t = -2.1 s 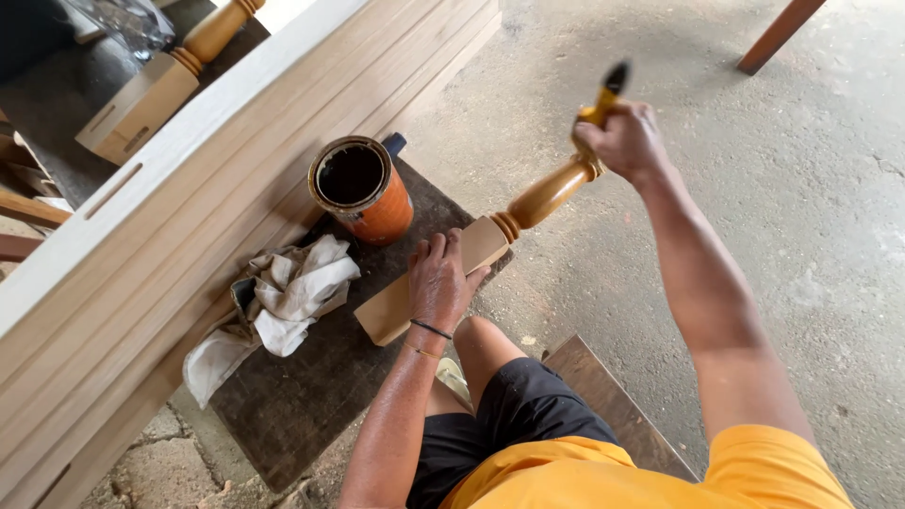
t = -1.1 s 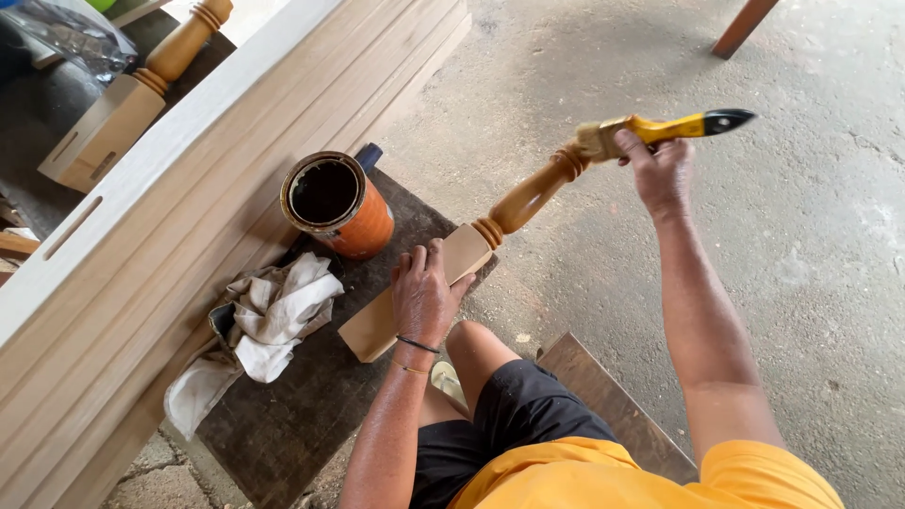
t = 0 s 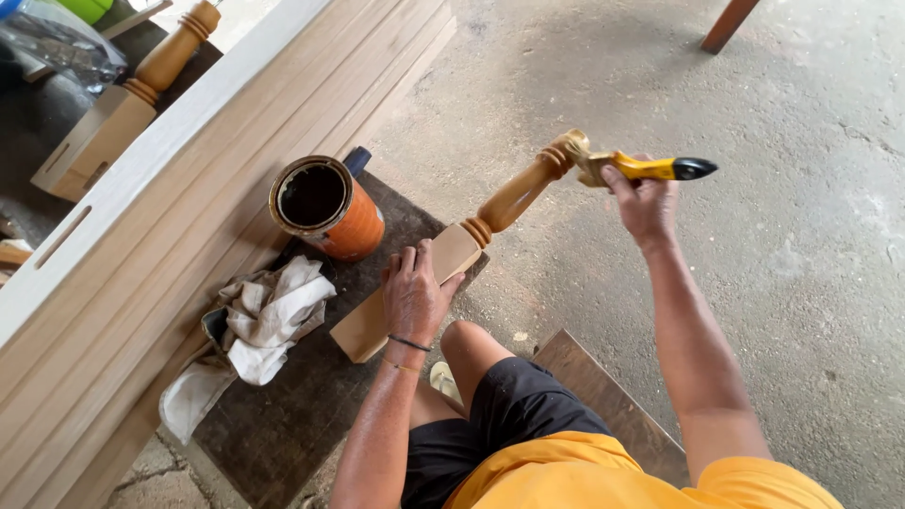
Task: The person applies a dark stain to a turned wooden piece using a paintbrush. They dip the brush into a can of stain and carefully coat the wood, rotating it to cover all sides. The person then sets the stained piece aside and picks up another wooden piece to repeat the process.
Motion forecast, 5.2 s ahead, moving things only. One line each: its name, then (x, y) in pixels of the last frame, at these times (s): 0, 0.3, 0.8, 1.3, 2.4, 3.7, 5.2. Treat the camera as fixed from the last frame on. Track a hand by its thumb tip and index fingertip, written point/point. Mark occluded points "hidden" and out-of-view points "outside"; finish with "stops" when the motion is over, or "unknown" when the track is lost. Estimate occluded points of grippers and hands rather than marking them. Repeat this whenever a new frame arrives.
yellow-handled paintbrush: (636, 168) (667, 202) (646, 196) (478, 142) (369, 183) (363, 106) (571, 196)
turned wooden leg: (468, 236) (458, 239) (461, 254) (423, 254) (423, 254) (423, 254) (477, 205)
orange can of stain: (327, 209) (327, 209) (327, 209) (325, 207) (370, 198) (335, 191) (331, 210)
left hand: (463, 282)/(427, 242) (448, 280)/(420, 251) (453, 294)/(410, 262) (354, 255)/(270, 238) (398, 227)/(302, 185) (373, 207)/(253, 180) (467, 256)/(422, 234)
right hand: (601, 170)/(611, 174) (628, 197)/(636, 198) (599, 194)/(614, 185) (436, 162)/(439, 137) (385, 209)/(356, 205) (346, 137)/(347, 123) (536, 200)/(536, 189)

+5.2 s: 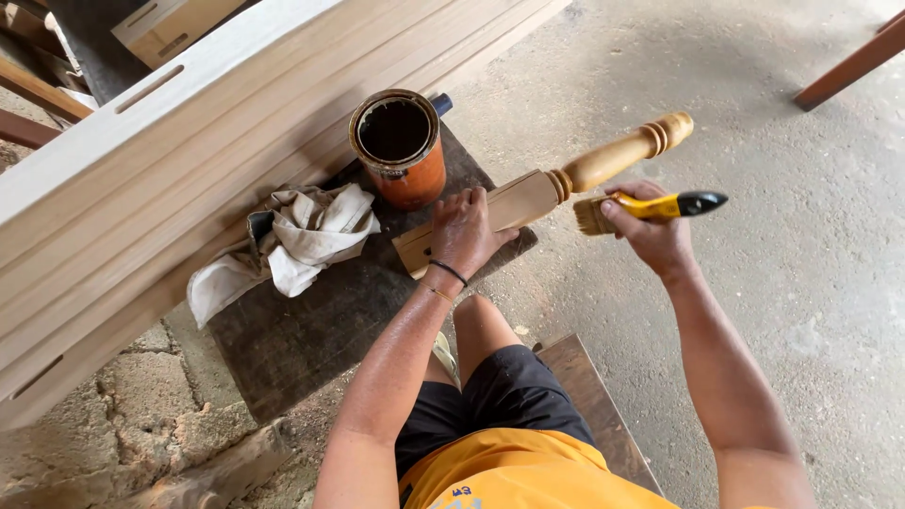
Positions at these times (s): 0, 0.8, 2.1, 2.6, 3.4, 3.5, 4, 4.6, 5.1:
yellow-handled paintbrush: (646, 208) (613, 161) (677, 136) (685, 161) (684, 149) (685, 135) (711, 167) (717, 123) (750, 131)
right hand: (609, 202)/(612, 191) (567, 162)/(573, 150) (638, 133)/(646, 118) (653, 149)/(669, 131) (670, 149)/(677, 140) (661, 127)/(673, 116) (665, 152)/(676, 152) (673, 121)/(685, 113) (714, 125)/(731, 120)

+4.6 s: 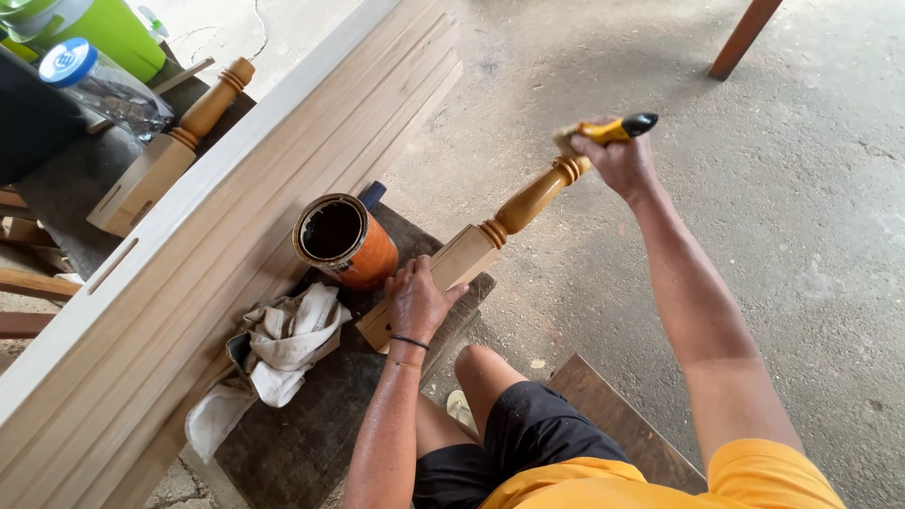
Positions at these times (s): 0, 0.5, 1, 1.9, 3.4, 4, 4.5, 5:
yellow-handled paintbrush: (604, 133) (637, 129) (651, 152) (658, 197) (543, 234) (548, 250) (551, 256) (595, 234)
turned wooden leg: (484, 239) (483, 239) (480, 236) (457, 255) (455, 270) (469, 262) stops
left hand: (467, 292)/(429, 268) (465, 292)/(426, 267) (458, 286)/(424, 254) (429, 277)/(409, 277) (442, 319)/(423, 279) (459, 303)/(444, 269) (454, 299)/(439, 267) (449, 298)/(438, 267)
right hand: (567, 143)/(575, 133) (606, 133)/(618, 125) (619, 138)/(622, 138) (626, 183)/(630, 181) (509, 243)/(514, 231) (509, 249)/(515, 233) (513, 256)/(520, 242) (573, 221)/(581, 220)

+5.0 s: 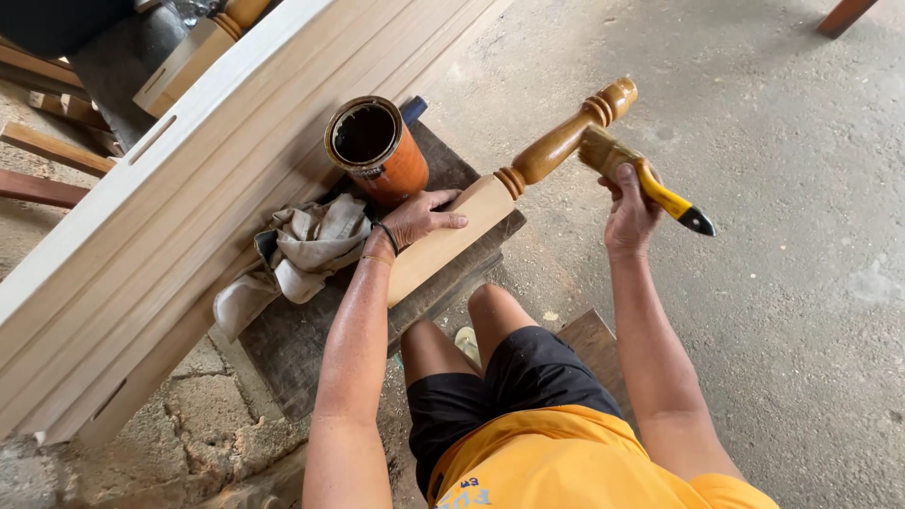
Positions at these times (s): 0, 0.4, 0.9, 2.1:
yellow-handled paintbrush: (646, 181) (611, 202) (626, 183) (714, 159)
turned wooden leg: (502, 187) (502, 191) (508, 197) (463, 222)
left hand: (475, 225)/(469, 193) (474, 230)/(465, 192) (482, 242)/(469, 196) (366, 303)/(339, 260)
right hand: (625, 163)/(634, 162) (603, 187)/(595, 192) (604, 174)/(609, 170) (683, 145)/(694, 150)

